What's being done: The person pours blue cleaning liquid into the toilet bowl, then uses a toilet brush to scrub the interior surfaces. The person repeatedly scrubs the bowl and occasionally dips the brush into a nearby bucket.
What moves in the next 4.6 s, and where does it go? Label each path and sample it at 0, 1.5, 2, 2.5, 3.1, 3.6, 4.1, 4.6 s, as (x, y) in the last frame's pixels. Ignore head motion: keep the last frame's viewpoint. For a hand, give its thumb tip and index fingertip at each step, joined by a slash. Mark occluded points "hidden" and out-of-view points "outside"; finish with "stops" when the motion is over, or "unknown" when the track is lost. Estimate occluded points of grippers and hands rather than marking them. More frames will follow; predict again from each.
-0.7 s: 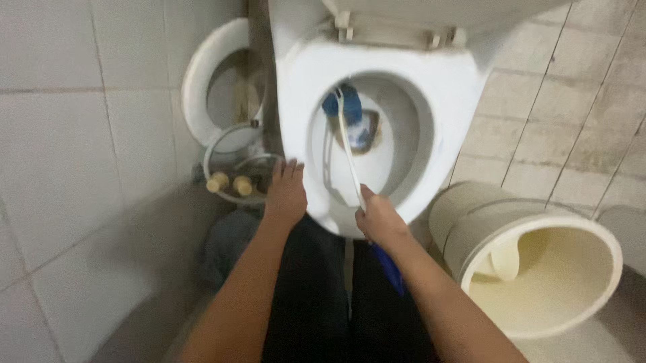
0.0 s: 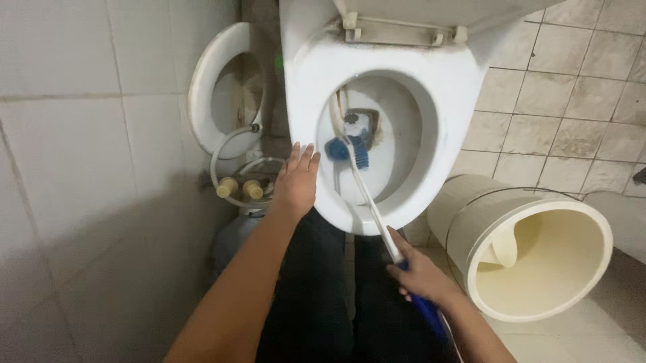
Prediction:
toilet brush with blue bristles and white-blue handle: (378, 218) (421, 211) (414, 187) (438, 153) (453, 192) (431, 164) (426, 164) (445, 144)
left hand: (305, 178)/(316, 152) (319, 189)/(326, 166) (320, 188)/(327, 164) (325, 192)/(330, 171) (330, 185)/(333, 167) (325, 188)/(330, 169) (331, 188)/(335, 166) (327, 186)/(330, 166)
right hand: (386, 268)/(391, 227) (448, 262)/(443, 231) (440, 230)/(436, 202) (481, 198)/(464, 167) (493, 243)/(480, 204) (466, 218)/(456, 178) (451, 202)/(450, 176) (484, 184)/(496, 196)

